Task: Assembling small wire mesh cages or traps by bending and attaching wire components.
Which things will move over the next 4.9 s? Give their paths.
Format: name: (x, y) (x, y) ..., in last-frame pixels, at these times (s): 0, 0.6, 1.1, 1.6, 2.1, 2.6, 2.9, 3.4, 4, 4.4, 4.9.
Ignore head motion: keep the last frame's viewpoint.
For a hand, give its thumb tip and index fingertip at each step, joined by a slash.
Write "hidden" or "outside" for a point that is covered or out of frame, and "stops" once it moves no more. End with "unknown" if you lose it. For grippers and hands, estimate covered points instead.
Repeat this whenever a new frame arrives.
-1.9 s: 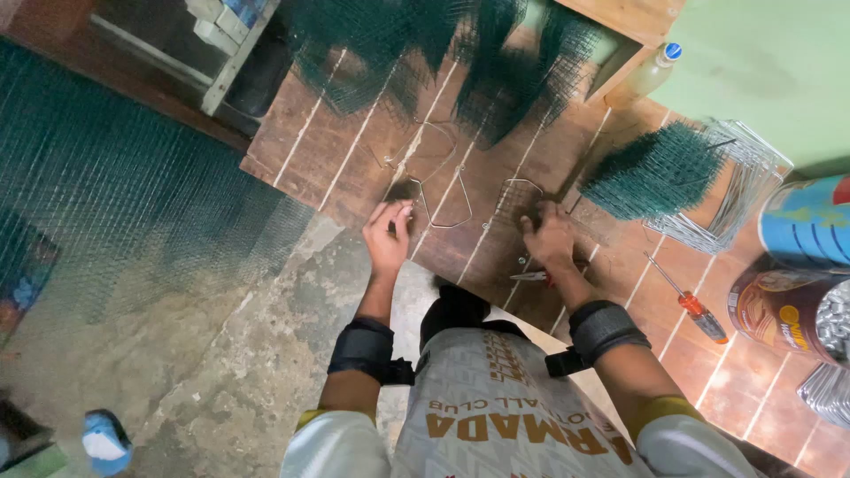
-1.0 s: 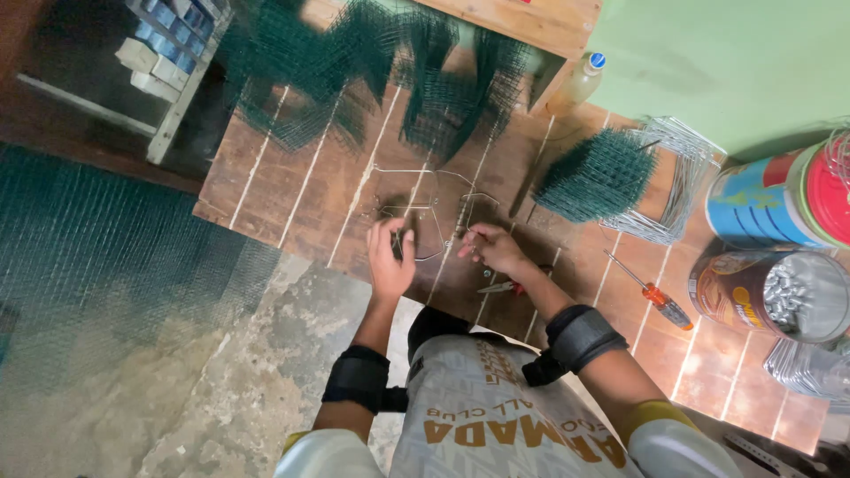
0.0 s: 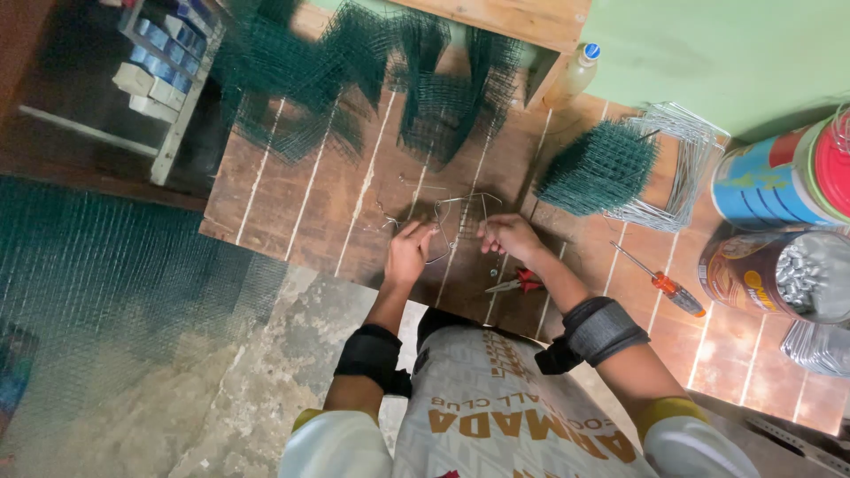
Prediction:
bent silver wire frame: (461, 220) (481, 212) (598, 234) (734, 173) (731, 156) (731, 155) (730, 154) (740, 155) (748, 151) (765, 148) (794, 145)
small green wire mesh panel: (598, 166) (598, 166) (598, 166) (598, 166) (598, 166) (598, 166) (598, 166) (598, 166) (598, 166) (608, 202) (621, 207)
left hand: (429, 232)/(433, 223) (433, 229)/(436, 224) (530, 234)/(536, 223) (646, 216)/(645, 167) (662, 220)/(666, 165) (653, 212)/(655, 168) (645, 221)/(661, 183) (641, 219)/(659, 170) (661, 215)/(654, 165) (658, 216)/(651, 176) (661, 218)/(691, 216)
right hand: (492, 233)/(480, 236) (519, 242)/(515, 238) (622, 264)/(616, 259) (701, 228)/(685, 230) (703, 222)/(685, 228) (715, 214)/(698, 223) (719, 215)/(702, 225) (731, 215)/(709, 226) (752, 211)/(727, 220) (757, 214)/(735, 223) (793, 222)/(759, 231)

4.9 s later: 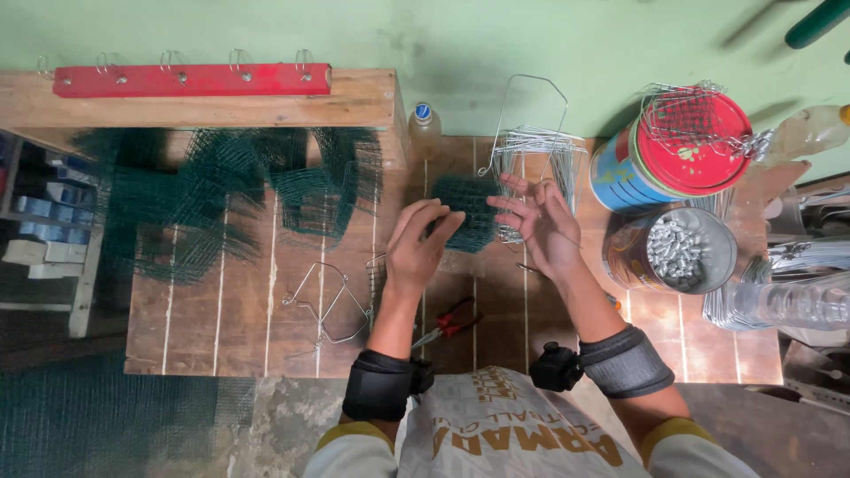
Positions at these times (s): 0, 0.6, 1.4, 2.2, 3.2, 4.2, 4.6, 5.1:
bent silver wire frame: (526, 127) (587, 143) (590, 176) (511, 150) (497, 205) (467, 192) (463, 206) (466, 212)
small green wire mesh panel: (469, 210) (483, 210) (506, 245) (468, 226) (444, 223) (448, 215) (449, 206) (448, 218)
left hand: (449, 219)/(460, 213) (477, 242)/(485, 251) (505, 245)/(497, 248) (431, 206)/(432, 222) (420, 193)/(430, 184) (433, 191)/(418, 187) (438, 200)/(417, 179) (429, 200)/(426, 190)
right hand: (551, 189)/(540, 202) (550, 251)/(573, 208) (549, 257)/(596, 244) (488, 242)/(534, 229) (549, 267)/(529, 261) (478, 256)/(471, 224) (493, 264)/(467, 240) (510, 244)/(509, 238)

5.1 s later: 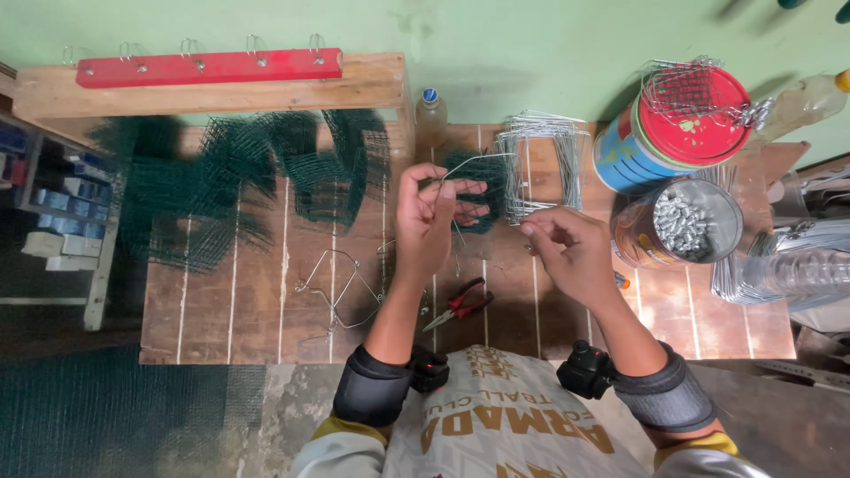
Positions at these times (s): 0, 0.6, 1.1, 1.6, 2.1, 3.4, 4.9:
bent silver wire frame: (483, 197) (498, 202) (498, 200) (496, 203) (494, 200) (507, 200) (528, 189)
small green wire mesh panel: (462, 210) (479, 229) (481, 226) (485, 224) (492, 208) (515, 186) (545, 181)
left hand: (447, 184)/(444, 175) (475, 222)/(469, 176) (473, 222)/(470, 178) (482, 221)/(469, 173) (487, 206)/(472, 182) (481, 181)/(475, 180) (506, 214)/(499, 187)
right hand: (528, 228)/(527, 222) (545, 230)/(553, 206) (539, 232)/(537, 230) (541, 234)/(543, 207) (536, 232)/(538, 222) (530, 216)/(539, 231) (579, 204)/(587, 173)

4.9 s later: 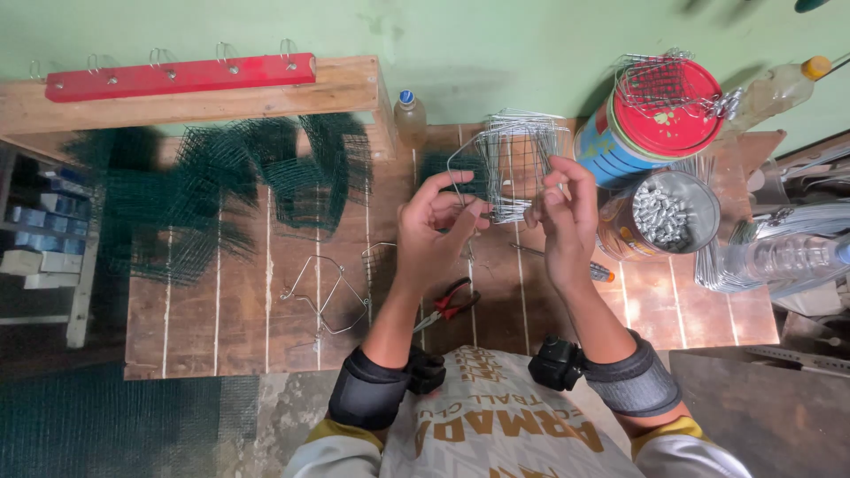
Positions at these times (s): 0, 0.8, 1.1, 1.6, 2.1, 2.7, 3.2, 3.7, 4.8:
bent silver wire frame: (499, 179) (480, 181) (482, 184) (482, 197) (480, 202) (484, 185) stops
small green wire mesh panel: (515, 170) (501, 174) (504, 173) (504, 184) (494, 192) (497, 179) (493, 179) (486, 186) (484, 196)
left hand: (477, 205)/(470, 178) (457, 204)/(451, 177) (460, 206)/(454, 180) (464, 206)/(455, 184) (463, 202)/(455, 192) (463, 209)/(462, 184) (461, 217)/(467, 191) (461, 223)/(455, 168) (453, 214)/(448, 184)
right hand: (550, 192)/(557, 160) (546, 207)/(549, 197) (531, 219)/(543, 212) (527, 227)/(540, 205) (517, 236)/(512, 232) (527, 220)/(522, 218) (525, 218)/(522, 212) (528, 224)/(522, 219) (520, 229)/(528, 188)

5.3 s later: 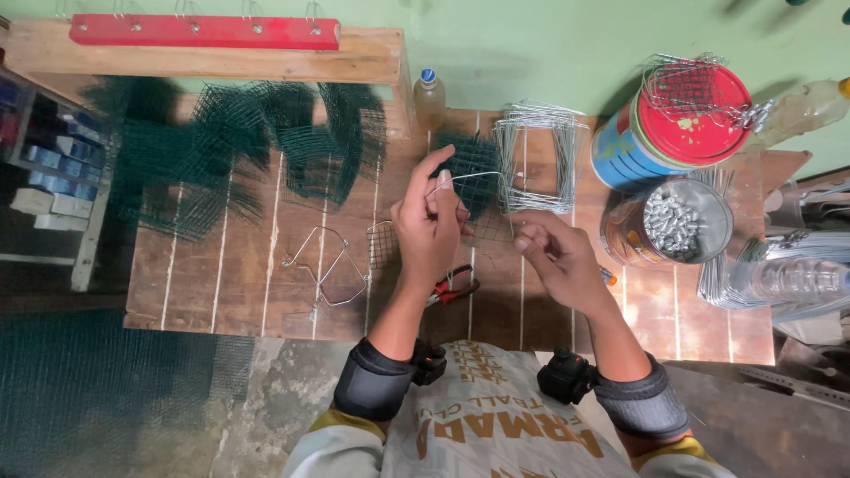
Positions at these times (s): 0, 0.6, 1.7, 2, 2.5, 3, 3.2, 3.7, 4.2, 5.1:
bent silver wire frame: (471, 210) (466, 210) (474, 197) (484, 190) (495, 186) (500, 185) (503, 184) (496, 188) (492, 199) (523, 196)
small green wire mesh panel: (481, 218) (473, 230) (486, 230) (493, 225) (497, 225) (499, 227) (500, 229) (496, 227) (493, 233) (533, 180)
left hand: (447, 179)/(451, 148) (442, 185)/(452, 174) (459, 196)/(436, 154) (465, 195)/(451, 156) (478, 201)/(462, 153) (488, 205)/(463, 153) (494, 212)/(470, 156) (476, 201)/(473, 178) (477, 215)/(481, 208) (459, 204)/(506, 157)
right hand: (519, 243)/(514, 219) (514, 235)/(511, 232) (507, 230)/(512, 238) (519, 220)/(523, 230) (523, 217)/(523, 227) (525, 214)/(526, 217) (525, 214)/(526, 216) (522, 222)/(525, 224) (518, 238)/(518, 233) (554, 235)/(550, 237)

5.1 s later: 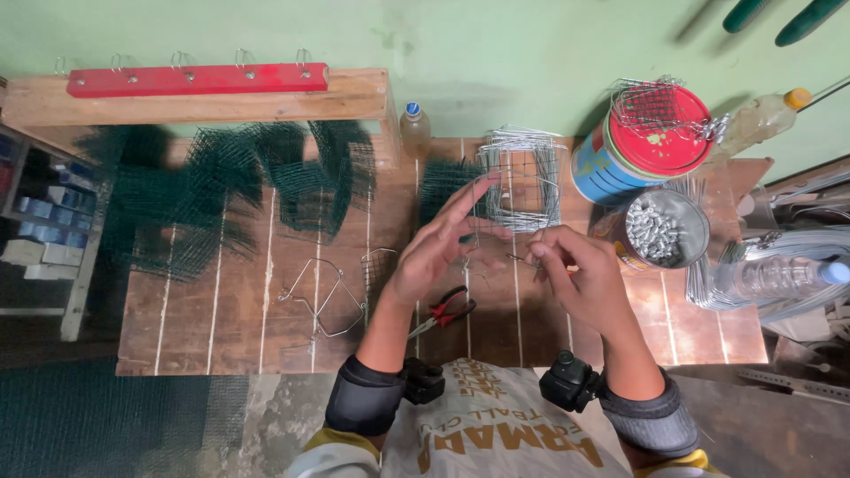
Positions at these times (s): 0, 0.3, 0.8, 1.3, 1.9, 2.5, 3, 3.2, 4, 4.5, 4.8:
bent silver wire frame: (507, 212) (510, 212) (513, 205) (510, 203) (510, 203) (497, 201) (497, 205) (500, 205) (504, 193) stops
small green wire mesh panel: (515, 197) (521, 193) (518, 195) (511, 201) (510, 205) (497, 204) (497, 206) (500, 206) (506, 192) stops
left hand: (448, 223)/(489, 177) (443, 228)/(501, 186) (479, 236)/(491, 194) (469, 250)/(485, 196) (480, 236)/(486, 198) (464, 234)/(471, 193) (467, 242)/(473, 201) (467, 236)/(469, 194) (467, 223)/(451, 170) (476, 227)/(452, 167) (475, 227)/(469, 175)
right hand: (540, 247)/(536, 249) (541, 240)/(536, 243) (542, 236)/(536, 237) (549, 231)/(545, 229) (534, 231)/(531, 230) (527, 234)/(525, 229) (520, 240)/(520, 233) (524, 242)/(522, 233) (536, 239)/(542, 218) (541, 237)/(559, 215) (541, 240)/(549, 223)

